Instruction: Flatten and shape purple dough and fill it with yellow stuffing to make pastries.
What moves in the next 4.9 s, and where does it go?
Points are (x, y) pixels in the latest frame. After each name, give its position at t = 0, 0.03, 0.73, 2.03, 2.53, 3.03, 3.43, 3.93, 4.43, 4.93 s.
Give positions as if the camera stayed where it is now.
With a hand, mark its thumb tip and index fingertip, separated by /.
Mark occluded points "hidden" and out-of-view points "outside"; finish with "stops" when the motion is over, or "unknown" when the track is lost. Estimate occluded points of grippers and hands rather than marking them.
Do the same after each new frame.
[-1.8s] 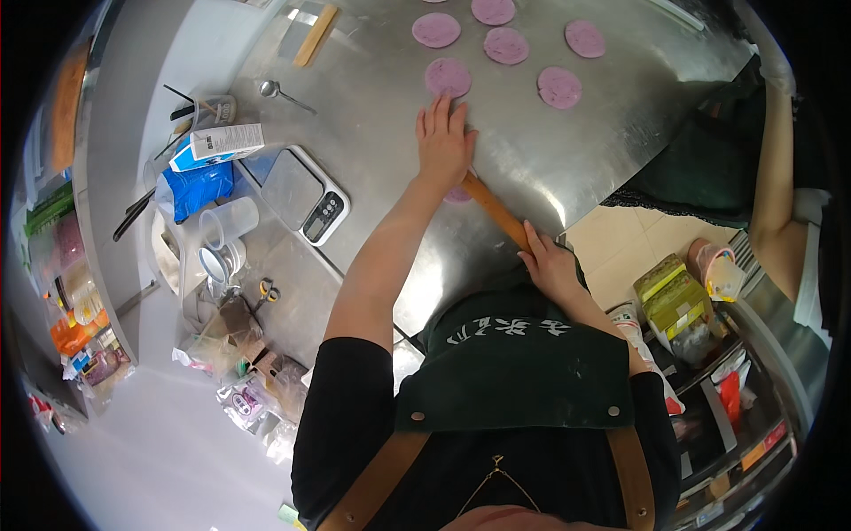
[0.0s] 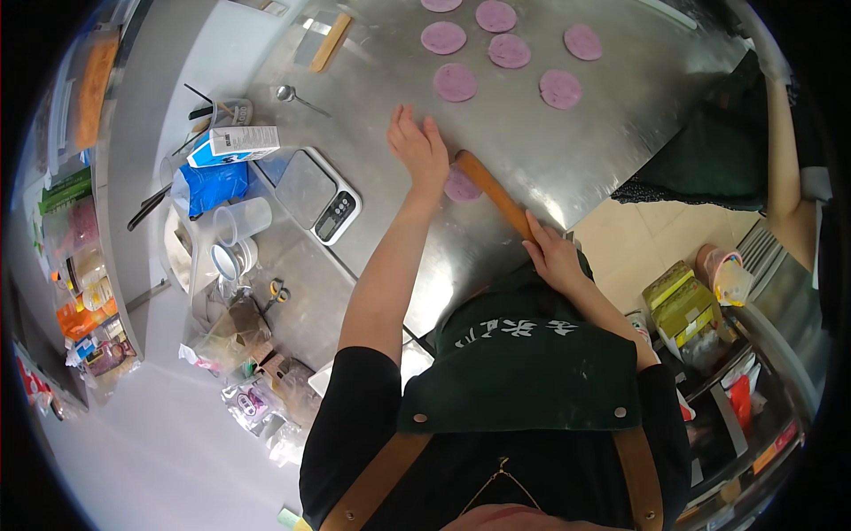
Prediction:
wooden rolling pin: (504, 202) (503, 201) (496, 204) (510, 152) (514, 150) (520, 190) (515, 199) (513, 208) (527, 178) (515, 148)
purple dough disc: (463, 182) (463, 182) (463, 182) (461, 178) (472, 186) stops
left hand: (435, 120)/(410, 104) (434, 119)/(409, 103) (471, 128)/(455, 100) (441, 176)/(433, 175) (459, 181)/(452, 171) (435, 166)/(429, 151) (454, 130)/(443, 114) (455, 146)/(446, 126) (446, 171)/(438, 165) (469, 181)/(459, 177)
right hand: (524, 243)/(526, 209) (524, 241)/(526, 207) (526, 244)/(514, 217) (553, 189)/(537, 161) (549, 191)/(544, 157) (559, 228)/(556, 197) (555, 239)/(551, 209) (555, 240)/(546, 214) (558, 229)/(556, 195) (550, 182)/(542, 153)

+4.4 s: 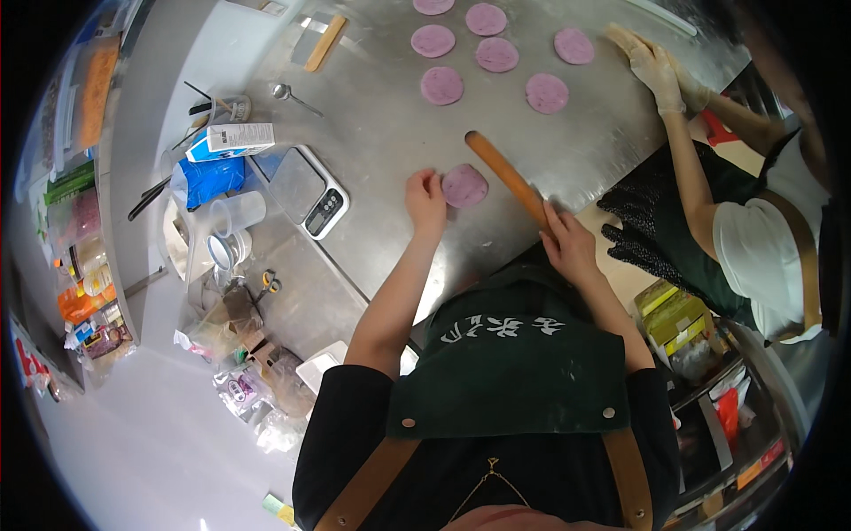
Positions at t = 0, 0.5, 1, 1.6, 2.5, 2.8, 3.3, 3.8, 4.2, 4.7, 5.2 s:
wooden rolling pin: (513, 182) (503, 152) (500, 194) (493, 204) (522, 178) (517, 182) (485, 193) (483, 192) (487, 200) (508, 167) (482, 155)
purple dough disc: (464, 186) (465, 187) (464, 186) (464, 186) (464, 185) (444, 182) stops
left hand: (435, 171)/(428, 165) (457, 182)/(448, 177) (418, 169)/(412, 159) (447, 156)/(431, 135) (455, 180)/(444, 175) (463, 201)/(459, 201) (419, 123)/(407, 113) (444, 119)/(429, 95) (405, 153)/(392, 139) (431, 172)/(421, 169) (435, 181)/(431, 178)
right hand: (543, 233)/(541, 201) (537, 187)/(530, 158) (548, 224)/(542, 193) (549, 226)/(536, 201) (551, 223)/(556, 196) (551, 227)/(554, 199) (525, 230)/(523, 202) (521, 235)/(521, 205) (524, 231)/(518, 207) (542, 210)/(540, 181) (515, 183)/(513, 156)

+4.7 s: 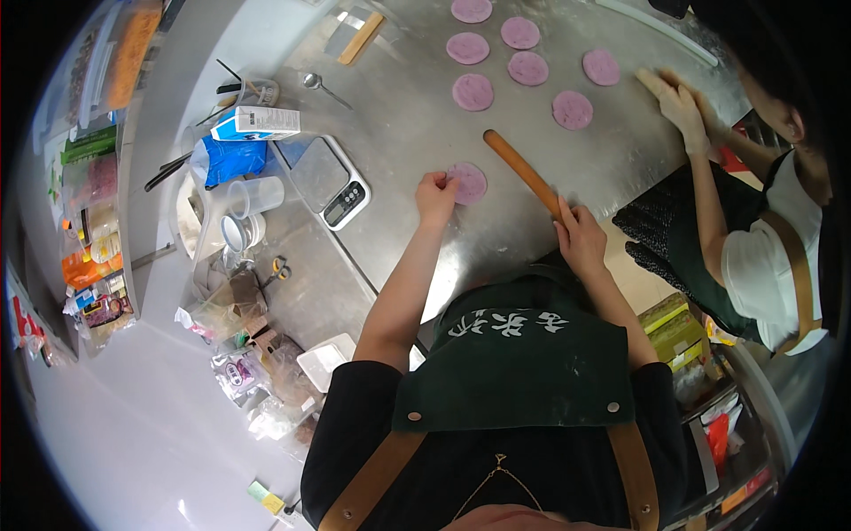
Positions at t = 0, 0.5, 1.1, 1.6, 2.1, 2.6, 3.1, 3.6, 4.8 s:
wooden rolling pin: (529, 177) (506, 162) (519, 171) (519, 171) (519, 171) (510, 164) (424, 68) (386, 34) (386, 34)
purple dough disc: (465, 183) (470, 187) (496, 217) (485, 216) (468, 219) (443, 213) (449, 240) (448, 229) (474, 169)
left hand: (453, 174)/(442, 170) (457, 183)/(453, 180) (486, 205)/(485, 198) (471, 205)/(467, 194) (454, 200)/(476, 186) (451, 209)/(451, 187) (443, 233)/(444, 220) (446, 226)/(446, 216) (471, 170)/(469, 164)
right hand: (557, 221)/(558, 193) (534, 193)/(535, 166) (493, 199)/(487, 190) (481, 209)/(476, 202) (471, 216)/(469, 207) (538, 198)/(546, 176) (428, 100)/(438, 93) (434, 23)/(439, 19) outside

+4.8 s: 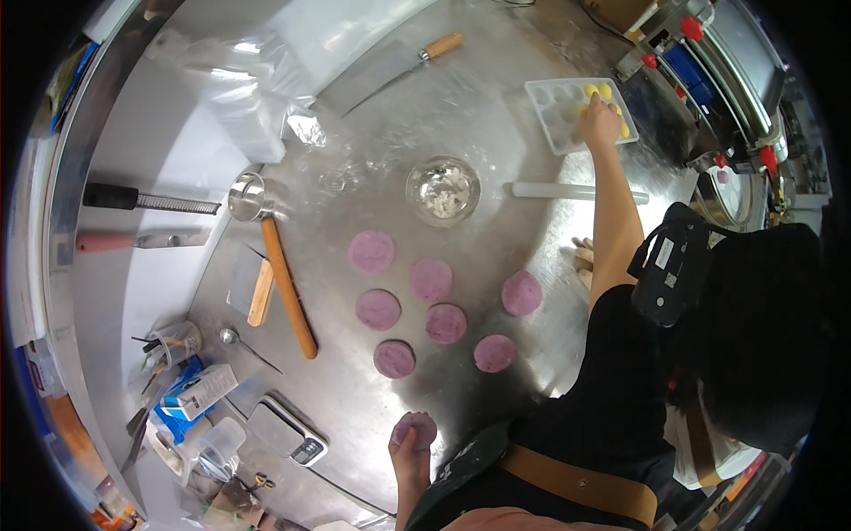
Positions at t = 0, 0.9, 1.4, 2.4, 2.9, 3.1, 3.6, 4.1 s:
purple dough disc: (415, 430) (372, 449) (402, 507) (424, 480) (444, 495) (443, 492) (434, 510) (452, 508)
yellow stuffing ball: hidden (398, 479) (407, 506) (426, 481) (447, 496) (446, 492) (434, 511) (451, 508)
left hand: (412, 426)/(408, 412) (335, 458)/(349, 429) (396, 503)/(389, 475) (423, 495)/(411, 462) (448, 500)/(432, 469) (439, 492)/(423, 463) (432, 514)/(421, 483) (445, 527)/(436, 484)
right hand: (584, 108)/(590, 96) (409, 476)/(393, 453) (422, 508)/(403, 522) (439, 472)/(423, 463) (443, 504)/(419, 488) (445, 495)/(421, 491) (471, 514)/(441, 493) (448, 520)/(419, 506)

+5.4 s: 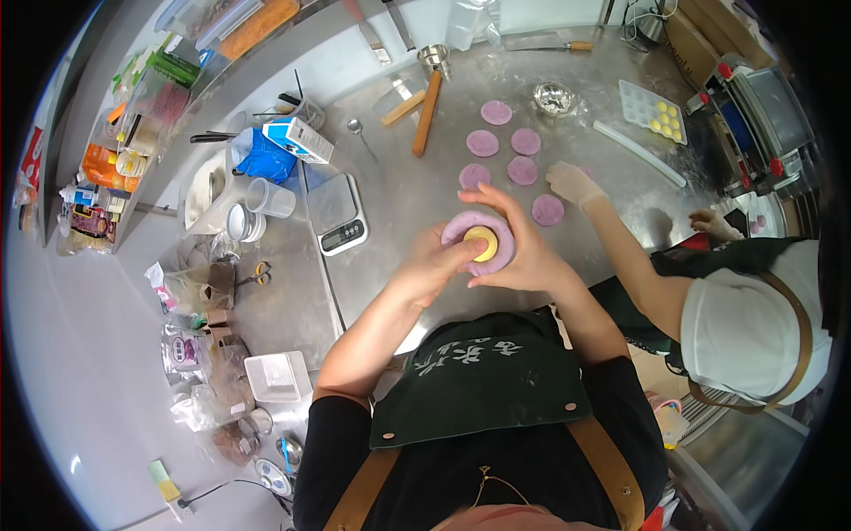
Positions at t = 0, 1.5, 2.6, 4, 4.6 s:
right hand: (466, 261)/(474, 202) (453, 265)/(461, 202) (450, 259)/(466, 188) (450, 248)/(471, 184) (456, 243)/(477, 177)

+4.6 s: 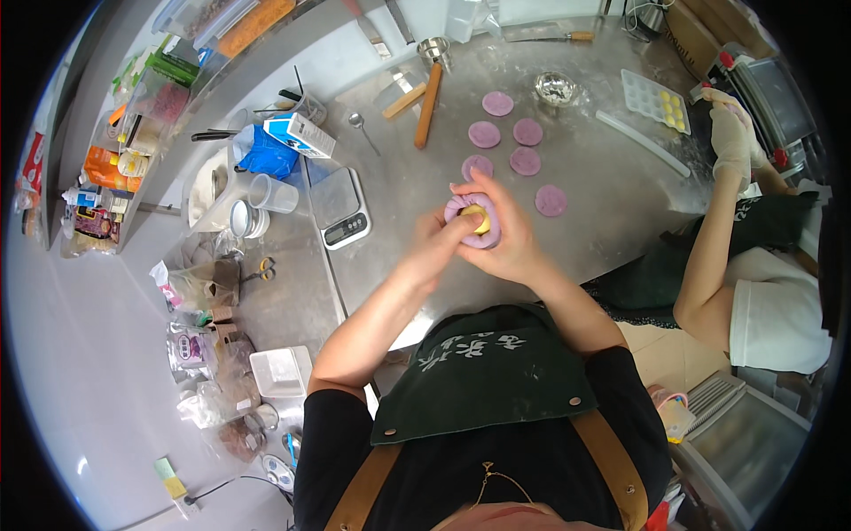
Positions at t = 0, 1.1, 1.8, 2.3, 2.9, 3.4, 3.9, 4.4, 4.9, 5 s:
right hand: (457, 234)/(476, 167) (450, 242)/(452, 182) (451, 229)/(466, 175) (450, 227)/(463, 176) (448, 231)/(448, 184) (449, 234)/(448, 183) (448, 235)/(453, 181) (452, 223)/(456, 175) (449, 225)/(452, 180) (451, 232)/(449, 181)

